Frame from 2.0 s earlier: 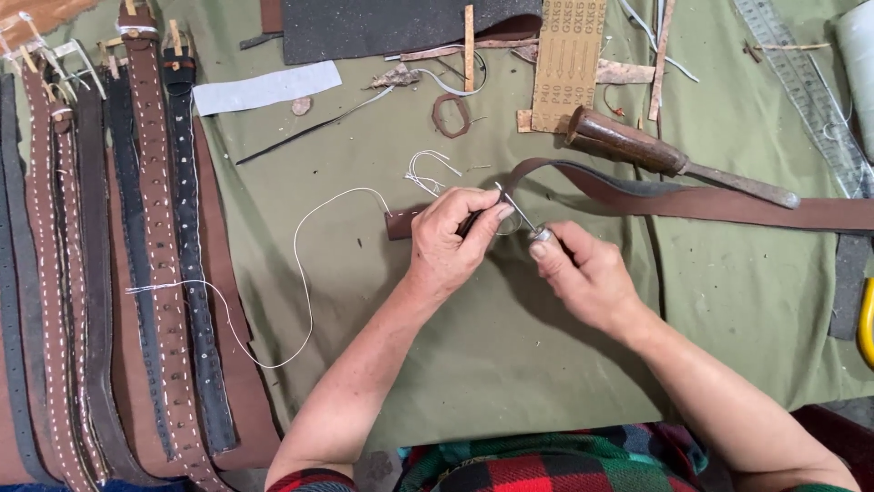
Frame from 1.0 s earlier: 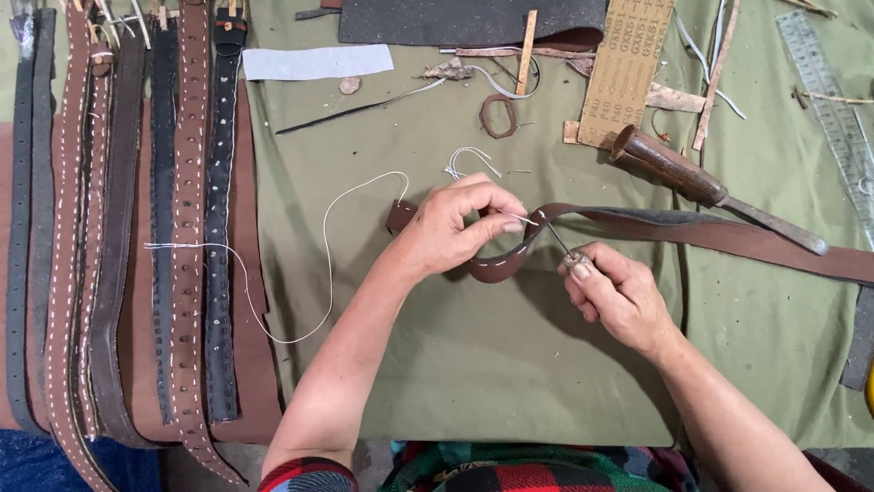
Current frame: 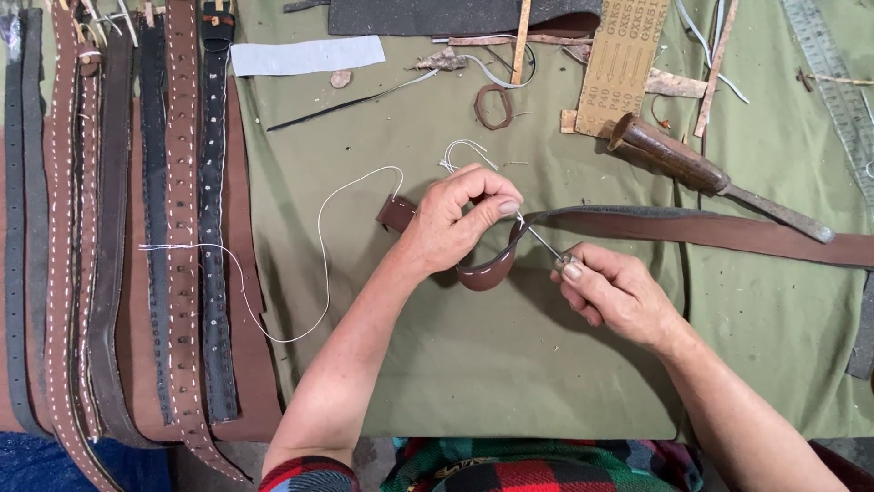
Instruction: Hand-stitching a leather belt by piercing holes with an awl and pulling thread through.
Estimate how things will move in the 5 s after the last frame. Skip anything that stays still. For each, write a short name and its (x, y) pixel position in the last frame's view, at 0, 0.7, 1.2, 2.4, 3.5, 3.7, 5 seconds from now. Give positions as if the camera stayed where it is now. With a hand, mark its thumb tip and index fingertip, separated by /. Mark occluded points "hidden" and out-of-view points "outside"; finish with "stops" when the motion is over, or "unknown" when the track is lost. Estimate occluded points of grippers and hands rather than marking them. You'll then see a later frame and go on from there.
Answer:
brown leather belt strap: (560, 217) (571, 192) (578, 202) (588, 186) (594, 178) (593, 182) (597, 189)
left hand: (516, 200)/(521, 199) (522, 204)/(520, 208) (519, 206)/(514, 209) (519, 202)/(516, 205) (530, 206)/(524, 197) (527, 205)/(523, 201) (509, 210)/(538, 191)
right hand: (563, 263)/(567, 300) (565, 252)/(564, 295) (560, 264)/(567, 293) (574, 246)/(553, 274) (583, 245)/(553, 270) (578, 252)/(553, 270) (557, 280)/(566, 253)

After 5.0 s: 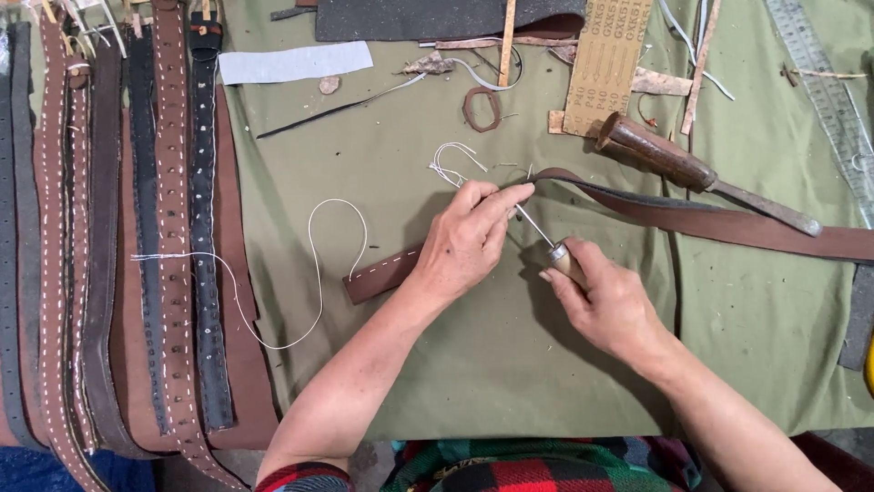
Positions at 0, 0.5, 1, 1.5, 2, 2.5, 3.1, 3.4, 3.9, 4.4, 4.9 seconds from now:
brown leather belt strap: (587, 189) (587, 182) (583, 190) (584, 184) (582, 184) (580, 184) (580, 186) (563, 178) (568, 162) (554, 155) (565, 149)
wooden-handled stitching awl: (560, 253) (556, 253) (558, 241) (554, 247) (555, 251) (558, 247) (568, 247) (579, 257) (603, 242) (575, 177) (624, 180)
white stitching thread: (452, 167) (452, 167) (452, 167) (452, 167) (452, 167) (452, 167) (451, 169) (501, 200) (507, 191) (522, 210) (541, 221)
left hand: (501, 212)/(528, 192) (503, 212)/(533, 197) (507, 209)/(525, 190) (509, 210)/(524, 185) (506, 208)/(522, 192) (506, 210)/(520, 189) (505, 214)/(522, 194) (476, 194)/(491, 172) (507, 213)/(505, 171) (524, 229)/(526, 184) (516, 223)/(515, 186)
right hand: (551, 280)/(559, 253) (572, 251)/(543, 267) (561, 264)/(566, 233) (559, 258)/(553, 250) (566, 257)/(546, 273) (560, 269)/(560, 248) (559, 268)/(563, 237) (589, 269)/(572, 261) (590, 263)/(589, 251) (534, 205)/(559, 198) (575, 223)/(582, 215)

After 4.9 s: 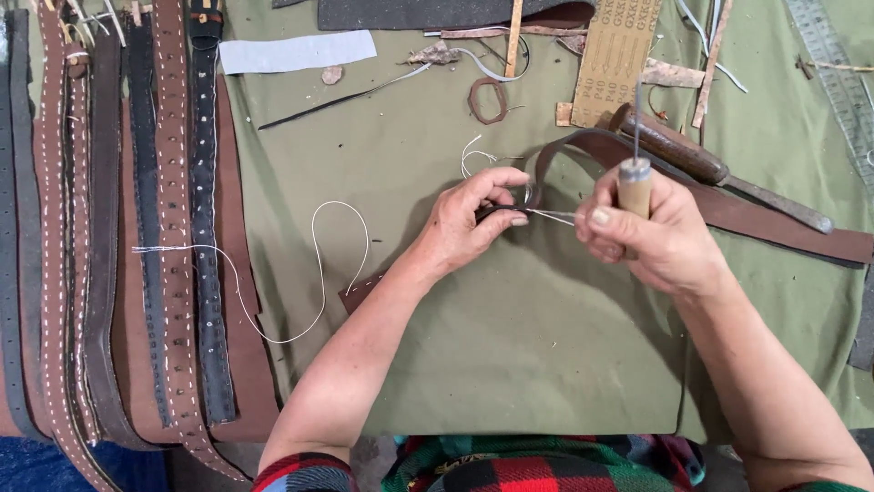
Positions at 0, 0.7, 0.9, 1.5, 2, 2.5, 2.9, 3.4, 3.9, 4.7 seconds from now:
brown leather belt strap: (574, 141) (569, 147) (568, 150) (571, 158) (569, 156) (568, 157) (569, 158) (569, 151) (572, 146) (585, 160)
wooden-handled stitching awl: (635, 172) (588, 229) (583, 243) (627, 198) (591, 200) (648, 187) (615, 211) (692, 229) (863, 238) (557, 181)
white stitching thread: (549, 215) (536, 226) (536, 233) (545, 242) (537, 229) (546, 227) (538, 240) (579, 242) (586, 279) (569, 271)
left hand: (522, 217)/(522, 178) (527, 219)/(523, 186) (529, 221)/(526, 188) (533, 233)/(538, 201) (529, 228)/(526, 202) (534, 233)/(535, 224) (517, 222)/(520, 216) (510, 208)/(517, 209) (506, 210)/(512, 195) (531, 227)/(525, 215)
right hand: (584, 217)/(590, 208) (541, 248)/(554, 244) (544, 249)/(559, 250) (568, 224)/(568, 196) (546, 240)/(552, 209) (576, 228)/(581, 195) (563, 255)/(568, 233) (648, 278)/(655, 247) (794, 240)/(833, 190) (546, 213)/(547, 183)

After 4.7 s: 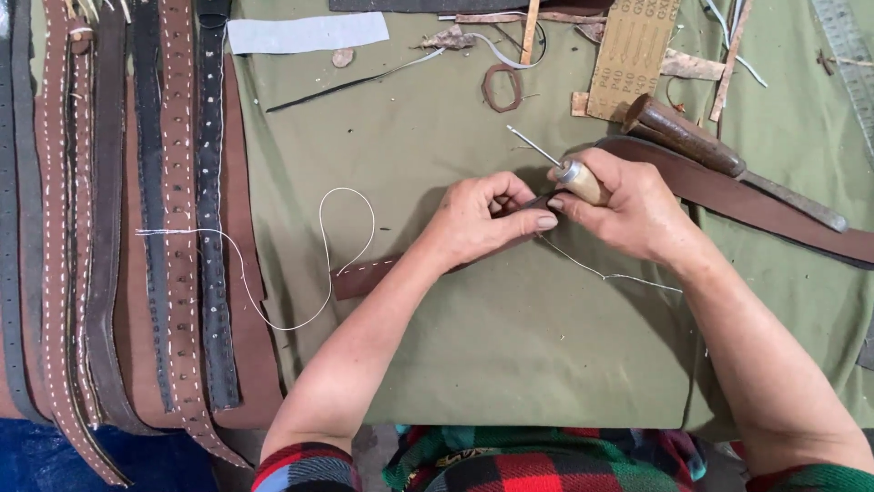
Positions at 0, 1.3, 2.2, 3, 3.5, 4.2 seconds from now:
brown leather belt strap: (601, 153) (585, 156) (601, 195) (626, 197) (663, 220) (670, 221)
wooden-handled stitching awl: (571, 174) (604, 238) (598, 240) hidden hidden hidden
white stitching thread: (580, 265) (538, 231) (555, 264) (584, 290) (592, 294) (601, 303)
left hand: (543, 220)/(537, 207) (523, 181)/(530, 172) (556, 221)/(566, 215) (577, 248)/(589, 236) (594, 253)/(605, 247) (596, 278)/(599, 259)
right hand: (558, 206)/(560, 176) (591, 255)/(595, 227) (576, 251)/(591, 229) (644, 233)/(583, 205) (627, 235)/(635, 246) (631, 243)/(622, 244)

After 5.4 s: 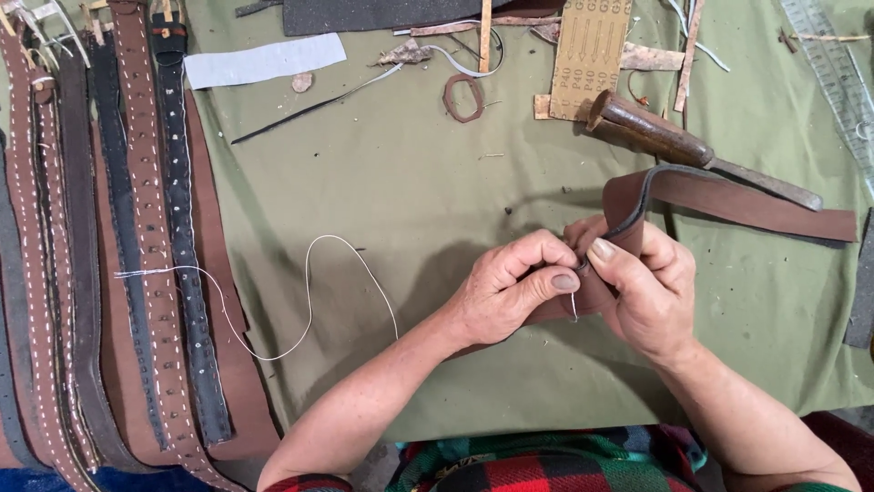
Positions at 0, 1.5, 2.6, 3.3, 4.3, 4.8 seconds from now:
brown leather belt strap: (624, 219) (653, 186) (647, 179) (622, 176) (614, 221) (623, 228)
white stitching thread: (574, 306) (640, 287) (633, 278) (596, 278) (565, 293) (575, 300)
left hand: (570, 271)/(577, 274) (650, 251)/(633, 267) (638, 252)/(620, 263) (602, 241)/(587, 256) (569, 248)/(565, 233) (575, 246)/(573, 235)
right hand: (601, 245)/(586, 250) (651, 209)/(627, 225) (637, 216)/(616, 222) (613, 197)/(596, 218) (615, 294)/(640, 262) (656, 277)/(624, 320)

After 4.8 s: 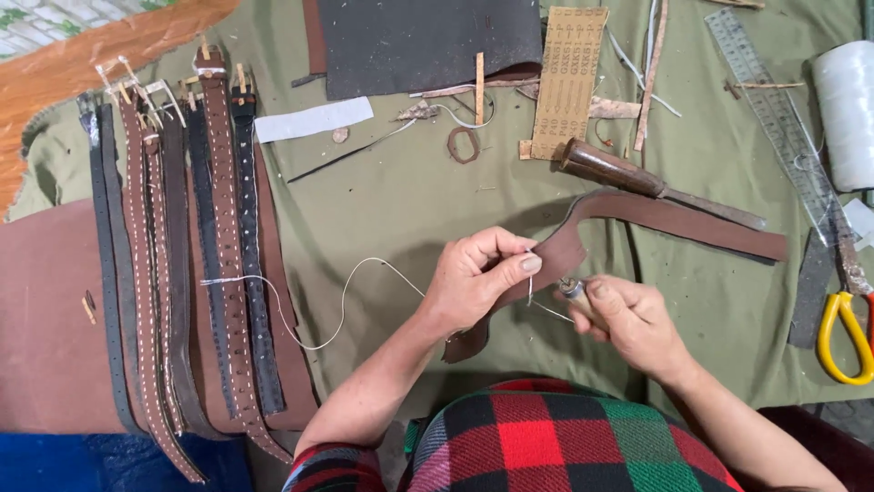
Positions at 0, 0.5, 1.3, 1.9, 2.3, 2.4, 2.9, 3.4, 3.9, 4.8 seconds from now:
brown leather belt strap: (564, 243) (568, 242) (565, 249) (567, 261) (566, 265) (565, 264) (571, 230) (554, 241) (553, 240) (558, 224)
wooden-handled stitching awl: (571, 288) (576, 273) (571, 284) (569, 297) (570, 300) (571, 299) (587, 271) (563, 280) (560, 275) (553, 283)
white stitching thread: (531, 295) (530, 276) (523, 290) (525, 268) (524, 268) (523, 267) (534, 257) (518, 241) (517, 231) (392, 274)
left hand: (530, 257)/(531, 249) (525, 271)/(512, 244) (506, 265)/(510, 261) (517, 248)/(526, 244) (514, 246)/(519, 244) (513, 246)/(518, 244) (504, 300)/(500, 301) (501, 254)/(497, 224) (530, 267)/(512, 231) (510, 239)/(493, 250)
right hand: (596, 280)/(576, 313) (591, 284)/(581, 270) (586, 293)/(578, 281) (584, 307)/(575, 293) (584, 308)/(576, 293) (586, 307)/(575, 293) (591, 283)/(576, 281) (563, 298)/(561, 277) (559, 293)/(557, 281) (552, 303)/(549, 294)

